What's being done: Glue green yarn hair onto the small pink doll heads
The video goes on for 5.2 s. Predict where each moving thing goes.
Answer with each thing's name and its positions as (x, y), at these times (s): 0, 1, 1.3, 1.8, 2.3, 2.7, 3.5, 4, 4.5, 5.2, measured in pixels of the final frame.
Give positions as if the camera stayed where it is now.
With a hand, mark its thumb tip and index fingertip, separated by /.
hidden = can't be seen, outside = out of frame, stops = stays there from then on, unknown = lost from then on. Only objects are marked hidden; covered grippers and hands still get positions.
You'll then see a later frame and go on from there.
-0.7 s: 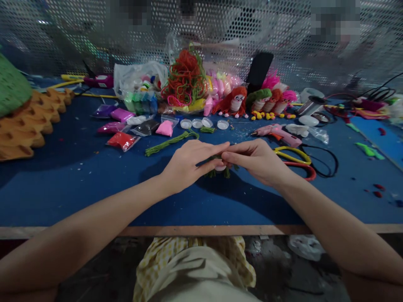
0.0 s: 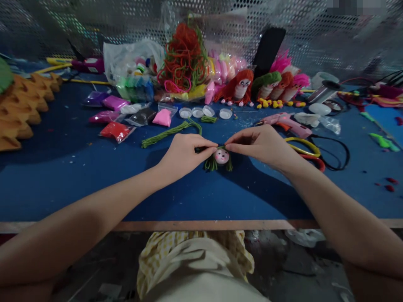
pink doll head with green yarn hair: (220, 156) (222, 157) (222, 157) (222, 157) (222, 157) (222, 157) (220, 150) (219, 151) (217, 150) (217, 149)
left hand: (216, 148)/(219, 148) (212, 156)/(218, 156) (214, 154)/(208, 165) (215, 155)/(212, 159) (216, 157)/(212, 158) (217, 157)/(213, 158) (212, 147)/(215, 143) (219, 148)/(215, 144) (216, 145)/(213, 143) (214, 144)/(212, 140)
right hand: (224, 148)/(223, 147) (230, 151)/(226, 152) (230, 151)/(227, 154) (227, 155)/(229, 154) (225, 156)/(229, 154) (224, 154)/(226, 153) (225, 145)/(223, 142) (222, 145)/(223, 145) (223, 143)/(221, 144) (225, 145)/(220, 142)

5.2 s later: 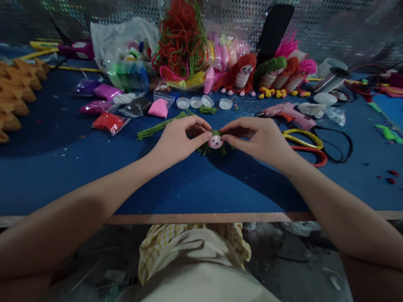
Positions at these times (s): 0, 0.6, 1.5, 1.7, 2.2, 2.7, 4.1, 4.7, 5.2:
pink doll head with green yarn hair: (215, 141) (215, 140) (215, 137) (218, 136) (211, 131) (198, 130) (213, 137) stops
pink hot glue gun: (286, 112) (286, 112) (286, 112) (286, 112) (286, 112) (287, 104) (282, 92) (278, 94) (281, 91)
left hand: (212, 136)/(210, 132) (212, 130)/(217, 121) (197, 131)/(198, 139) (207, 127)/(210, 137) (203, 123)/(199, 126) (190, 118)/(192, 119) (208, 127)/(201, 134) stops
right hand: (224, 137)/(219, 134) (226, 130)/(220, 128) (217, 145)/(210, 110) (221, 141)/(224, 97) (264, 105)/(255, 84) (281, 110)/(284, 112) (262, 112)/(277, 88) (267, 111)/(272, 103) (273, 108)/(276, 111)

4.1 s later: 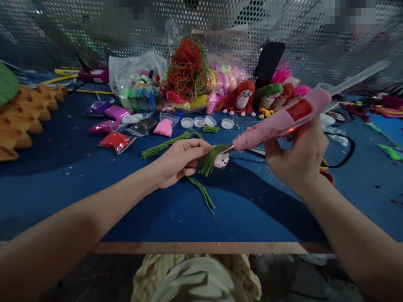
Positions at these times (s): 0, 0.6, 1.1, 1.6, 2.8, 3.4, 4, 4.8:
pink doll head with green yarn hair: (219, 158) (219, 159) (220, 160) (221, 159) (212, 141) (206, 131) (205, 130) (223, 164)
pink hot glue gun: (285, 119) (281, 121) (284, 118) (288, 116) (284, 105) (268, 134) stops
short green yarn strands: (204, 192) (204, 192) (204, 192) (204, 192) (204, 192) (192, 183) (197, 193) (214, 173)
left hand: (213, 148)/(206, 155) (214, 150)/(207, 155) (212, 150)/(208, 156) (212, 151)/(207, 154) (204, 137)/(198, 141) (195, 127)/(192, 132) (194, 127)/(192, 131) (215, 151)/(218, 158)
right hand: (266, 135)/(279, 114) (271, 134)/(276, 128) (276, 131)/(280, 134) (279, 130)/(284, 134) (279, 121)/(289, 108) (193, 188)/(196, 183) (210, 183)/(209, 182) (236, 167)/(225, 166)

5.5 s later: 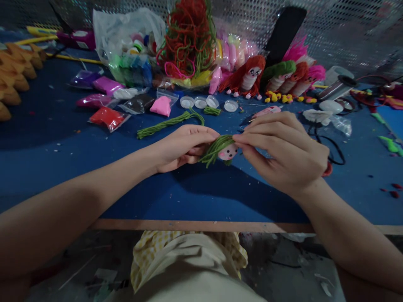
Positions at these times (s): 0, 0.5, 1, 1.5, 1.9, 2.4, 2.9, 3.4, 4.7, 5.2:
pink doll head with green yarn hair: (225, 150) (225, 151) (225, 152) (225, 155) (224, 151) (219, 141) (218, 138) (217, 135) (226, 151) (225, 152)
left hand: (220, 136)/(218, 145) (220, 136)/(219, 145) (220, 138)/(216, 144) (221, 142)/(217, 147) (217, 141)/(214, 144) (210, 130)/(210, 135) (207, 128)/(210, 132) (205, 124)/(204, 129) (223, 142)/(213, 147) (233, 149)/(218, 149)
right hand: (237, 147)/(227, 144) (236, 148)/(226, 145) (244, 136)/(240, 138) (229, 147)/(231, 146) (246, 132)/(232, 132) (230, 142)/(238, 133) (234, 137)/(237, 138) (231, 140)/(234, 139) (227, 148)/(233, 138) (227, 144)/(230, 139)

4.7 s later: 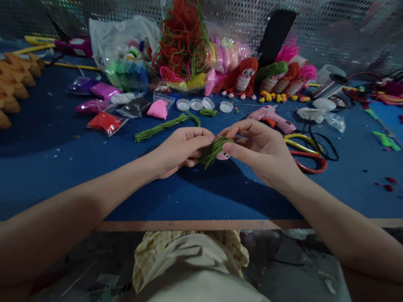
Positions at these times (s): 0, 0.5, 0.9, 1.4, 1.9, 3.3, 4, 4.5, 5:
pink doll head with green yarn hair: (221, 151) (221, 152) (218, 151) (217, 152) (216, 150) (202, 130) (221, 152) stops
left hand: (219, 142)/(209, 147) (228, 149)/(214, 150) (221, 144)/(212, 148) (222, 148)/(214, 148) (220, 142)/(211, 147) (204, 113)/(192, 126) (223, 144)/(218, 148) (224, 145)/(218, 150) (224, 148)/(219, 149)
right hand: (221, 148)/(228, 139) (221, 144)/(224, 140) (223, 141)/(218, 138) (222, 142)/(219, 139) (223, 143)/(218, 136) (258, 189)/(264, 183) (222, 141)/(219, 140) (220, 145)/(218, 145) (223, 140)/(219, 142)

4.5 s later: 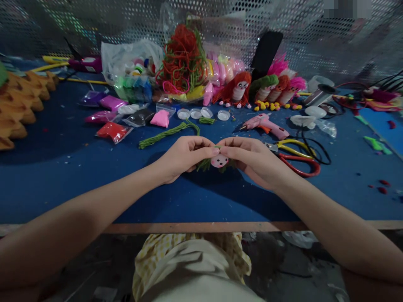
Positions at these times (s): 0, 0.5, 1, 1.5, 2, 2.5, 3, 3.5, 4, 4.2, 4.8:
pink doll head with green yarn hair: (219, 159) (219, 157) (220, 151) (221, 146) (214, 152) (209, 144) (214, 155) (216, 156) (218, 159) (219, 159) (223, 152)
left hand: (222, 151)/(217, 155) (221, 154)/(217, 154) (221, 149)/(213, 148) (221, 143)/(212, 144) (222, 148)/(214, 149) (214, 134)/(206, 140) (221, 151)/(215, 150) (221, 150)/(219, 149) (220, 153)/(220, 150) (220, 151)/(220, 151) (221, 147)/(222, 145)
right hand: (217, 150)/(216, 150) (220, 146)/(217, 148) (223, 142)/(219, 142) (227, 138)/(221, 135) (221, 144)/(216, 139) (233, 138)/(226, 142) (221, 149)/(218, 140) (219, 150)/(218, 144) (217, 151)/(219, 148) (218, 150)/(220, 149) (226, 142)/(223, 139)

